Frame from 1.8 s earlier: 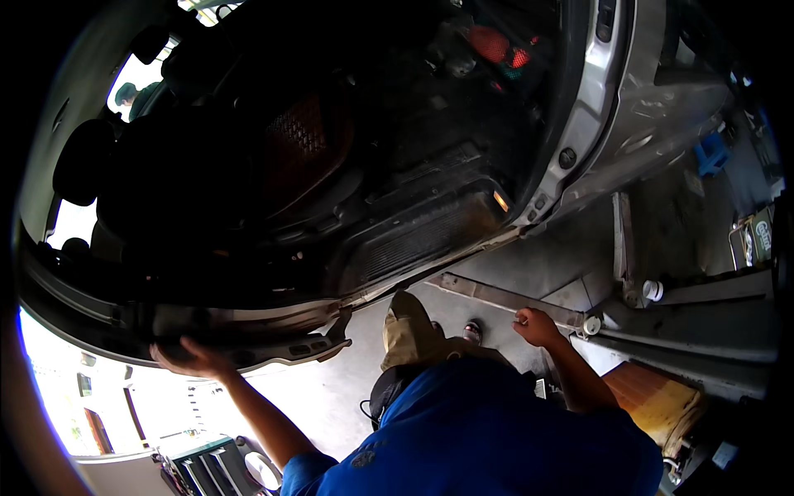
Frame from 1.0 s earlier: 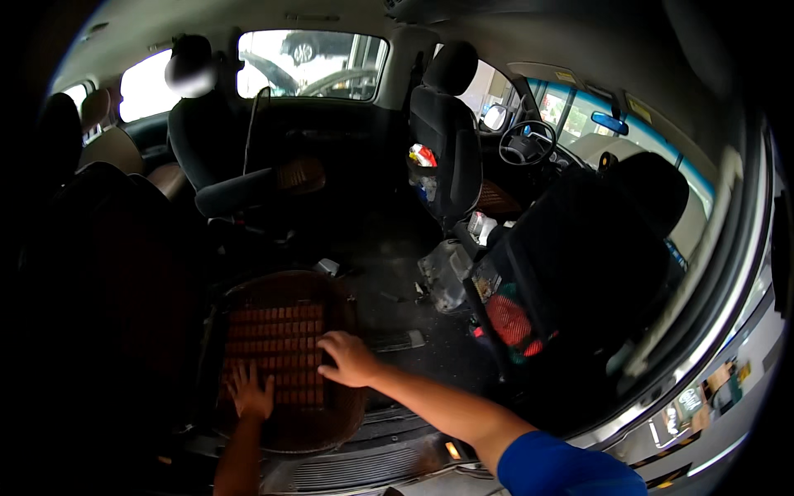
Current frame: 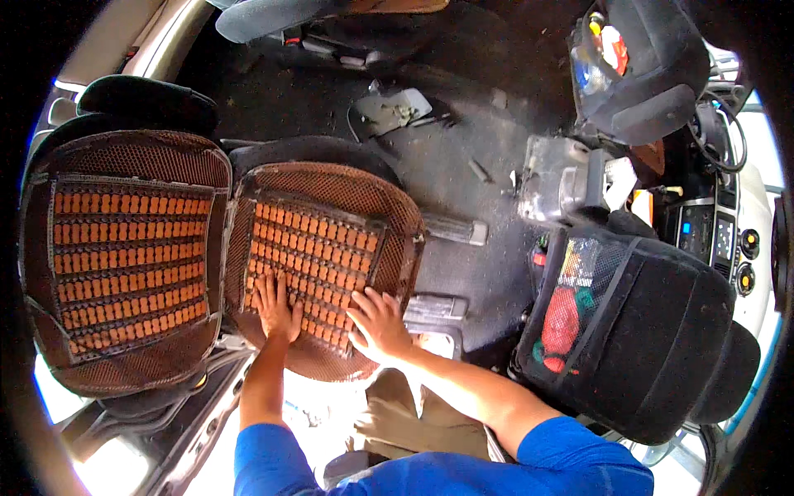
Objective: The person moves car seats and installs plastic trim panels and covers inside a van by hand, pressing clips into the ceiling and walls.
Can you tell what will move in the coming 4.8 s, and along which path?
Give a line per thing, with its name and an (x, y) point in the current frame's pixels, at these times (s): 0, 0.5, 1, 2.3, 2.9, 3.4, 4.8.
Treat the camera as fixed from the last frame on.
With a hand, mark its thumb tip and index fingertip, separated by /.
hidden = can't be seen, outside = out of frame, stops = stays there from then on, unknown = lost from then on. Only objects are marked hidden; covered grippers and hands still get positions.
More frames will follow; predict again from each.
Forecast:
left hand: (298, 301)/(278, 273) (289, 299)/(269, 269) (400, 59)/(402, 60) unknown
right hand: (353, 334)/(353, 307) (556, 303)/(562, 297) (530, 319)/(529, 320) unknown

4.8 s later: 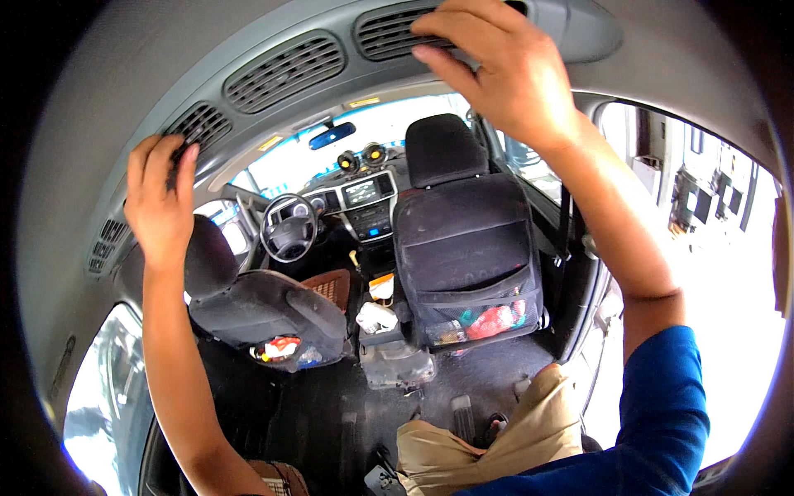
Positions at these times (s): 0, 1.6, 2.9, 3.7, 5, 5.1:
left hand: (186, 149)/(176, 137) (217, 133)/(200, 128) outside (403, 477)/(383, 481) (392, 480)/(391, 480) (385, 487)/(386, 486)

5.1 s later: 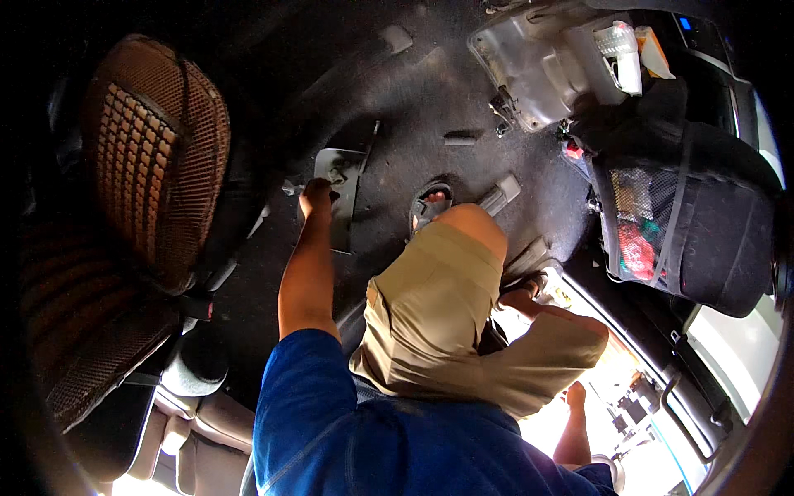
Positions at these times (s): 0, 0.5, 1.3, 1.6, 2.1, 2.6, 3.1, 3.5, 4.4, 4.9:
small gray plastic trim cover: hidden (315, 174) hidden hidden (367, 144) (630, 381) hidden hidden hidden hidden
small gray plastic trim cover: hidden hidden hidden hidden (374, 149) (622, 353) (646, 393) (657, 390) (641, 373) (642, 368)
small black plastic clip: (333, 193) (328, 184) (342, 171) (346, 169) (385, 152) (602, 366) (622, 403) (642, 396) hidden hidden
left hand: (328, 184)/(330, 182) (319, 188)/(321, 177) (345, 182)/(337, 174) (344, 183)/(337, 172) (387, 154)/(380, 151) (615, 357)/(621, 356) (641, 395)/(639, 395) (674, 384)/(655, 389) (658, 367)/(637, 373) (659, 362)/(640, 368)
right hand: (570, 380)/(567, 381) (595, 362)/(595, 360) (581, 371)/(582, 367) (577, 377)/(578, 375) (622, 337)/(629, 327) (604, 418)/(627, 417) (671, 463)/(674, 459) unknown

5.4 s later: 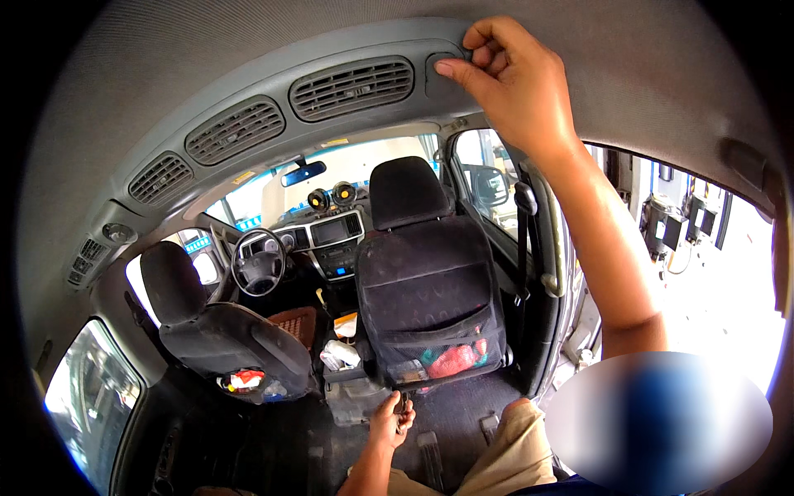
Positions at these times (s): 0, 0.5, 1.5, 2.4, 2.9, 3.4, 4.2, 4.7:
small gray plastic trim cover: (402, 403) (428, 404) (395, 424) (316, 451) (275, 456) (269, 420) (249, 415) (243, 437)
small black plastic clip: hidden hidden hidden hidden hidden (266, 422) (245, 416) (233, 450)
left hand: (396, 394)/(403, 404) (423, 393)/(432, 404) (380, 413)/(404, 425) (322, 445)/(315, 456) (272, 448)/(280, 445) (270, 416)/(277, 416) (258, 411)/(258, 413) (240, 437)/(244, 439)
right hand: (443, 68)/(465, 52) (433, 68)/(469, 66) (395, 421)/(389, 415) (376, 396)/(375, 394) (435, 376)/(434, 375) (412, 414)/(417, 407) (300, 415)/(308, 415) (245, 429)/(253, 429)

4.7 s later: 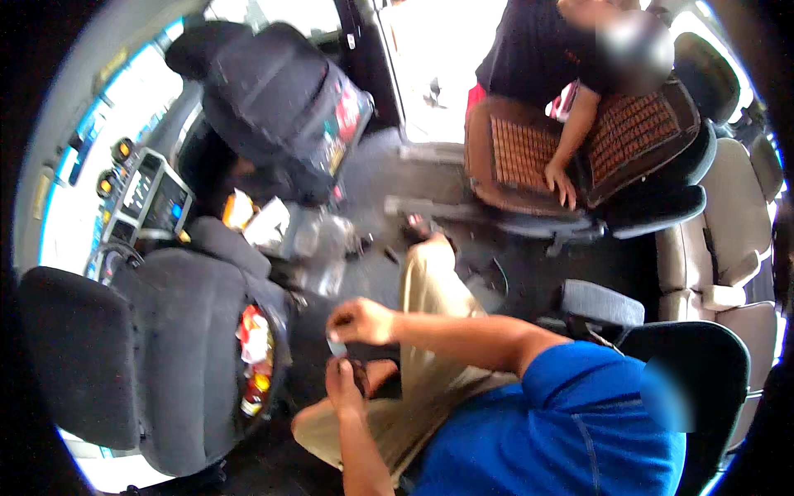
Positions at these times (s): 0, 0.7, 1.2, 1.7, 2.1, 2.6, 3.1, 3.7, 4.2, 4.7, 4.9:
small gray plastic trim cover: (337, 348) (272, 392) (218, 414) hidden hidden hidden hidden hidden hidden hidden hidden
left hand: (336, 355)/(338, 353) (278, 398)/(288, 397) (228, 423)/(239, 418) unknown

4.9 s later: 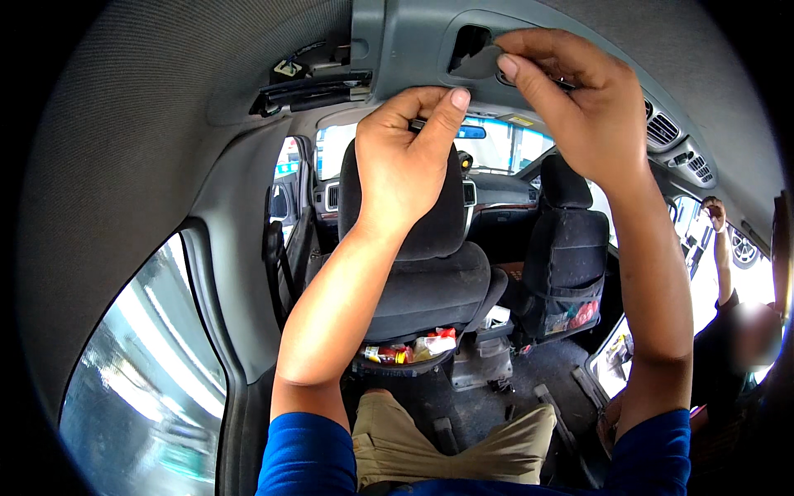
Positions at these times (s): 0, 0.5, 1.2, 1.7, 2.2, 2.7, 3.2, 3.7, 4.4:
small gray plastic trim cover: (479, 62) (468, 55) (485, 76) (479, 86) (477, 59) (476, 58) (465, 57) (472, 56) (491, 61)
left hand: (465, 99)/(459, 105) (466, 76)/(470, 108) (466, 94)/(470, 107) (458, 94)/(450, 83) (468, 93)/(467, 110) (468, 88)/(469, 111) (468, 83)/(466, 112) (473, 79)/(474, 112) (473, 85)/(479, 121)
right hand: (509, 70)/(505, 50) (497, 47)/(499, 29) (507, 77)/(515, 58) (503, 89)/(502, 61) (507, 43)/(500, 34) (505, 44)/(502, 29) (484, 57)/(482, 30) (484, 42)/(505, 32) (495, 66)/(494, 40)

